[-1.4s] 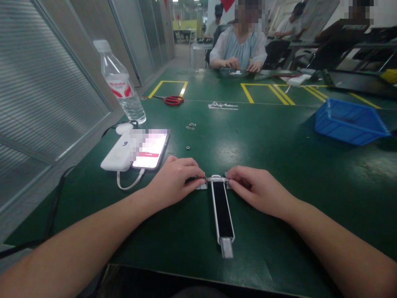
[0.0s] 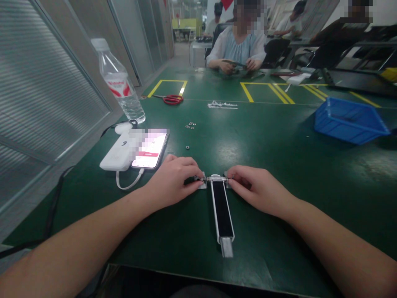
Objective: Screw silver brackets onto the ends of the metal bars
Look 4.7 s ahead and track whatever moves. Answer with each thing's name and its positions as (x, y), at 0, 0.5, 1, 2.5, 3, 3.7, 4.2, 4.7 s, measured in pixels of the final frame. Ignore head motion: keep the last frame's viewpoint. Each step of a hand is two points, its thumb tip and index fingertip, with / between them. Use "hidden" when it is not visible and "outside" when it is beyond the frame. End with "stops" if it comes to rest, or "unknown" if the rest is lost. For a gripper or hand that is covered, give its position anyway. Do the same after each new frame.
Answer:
left hand: (201, 183)/(203, 181) (203, 185)/(204, 177) (203, 185)/(204, 183) (204, 184)/(208, 181) (201, 172)/(204, 149) (189, 164)/(195, 145) (202, 179)/(215, 170) (215, 202)/(235, 194)
right hand: (230, 182)/(228, 185) (230, 183)/(227, 184) (230, 182)/(227, 184) (229, 182)/(227, 184) (236, 171)/(233, 174) (234, 173)/(230, 175) (233, 176)/(229, 175) (221, 201)/(217, 189)

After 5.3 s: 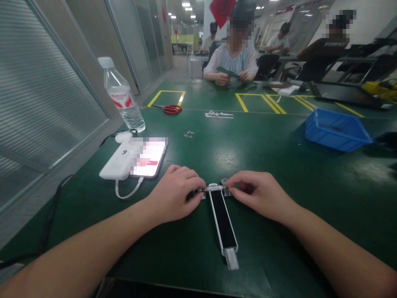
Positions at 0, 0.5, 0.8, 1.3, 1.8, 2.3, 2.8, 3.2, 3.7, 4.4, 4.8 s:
right hand: (230, 189)/(225, 189) (231, 188)/(221, 179) (231, 188)/(221, 178) (230, 188)/(221, 180) (229, 184)/(221, 177) (230, 190)/(220, 180) stops

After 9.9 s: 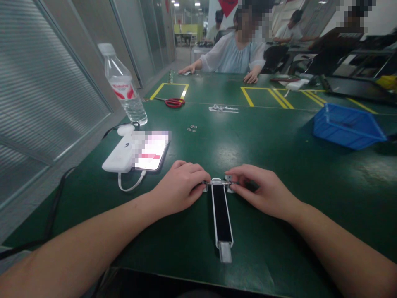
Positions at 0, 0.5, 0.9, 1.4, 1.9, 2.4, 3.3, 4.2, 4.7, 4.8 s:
left hand: (202, 185)/(209, 185) (202, 185)/(209, 186) (202, 185)/(210, 186) (202, 185)/(209, 186) (202, 185)/(209, 185) (203, 186)/(210, 185) (204, 184)/(204, 185) (203, 186)/(204, 185) (198, 185)/(204, 180) (197, 185)/(204, 179)
right hand: (233, 185)/(225, 178) (234, 183)/(226, 176) (235, 180)/(227, 172) (233, 183)/(226, 175) (234, 180)/(226, 174) (235, 182)/(227, 172) (233, 185)/(224, 178) (234, 182)/(224, 177) (241, 171)/(233, 166) (242, 170)/(235, 165)

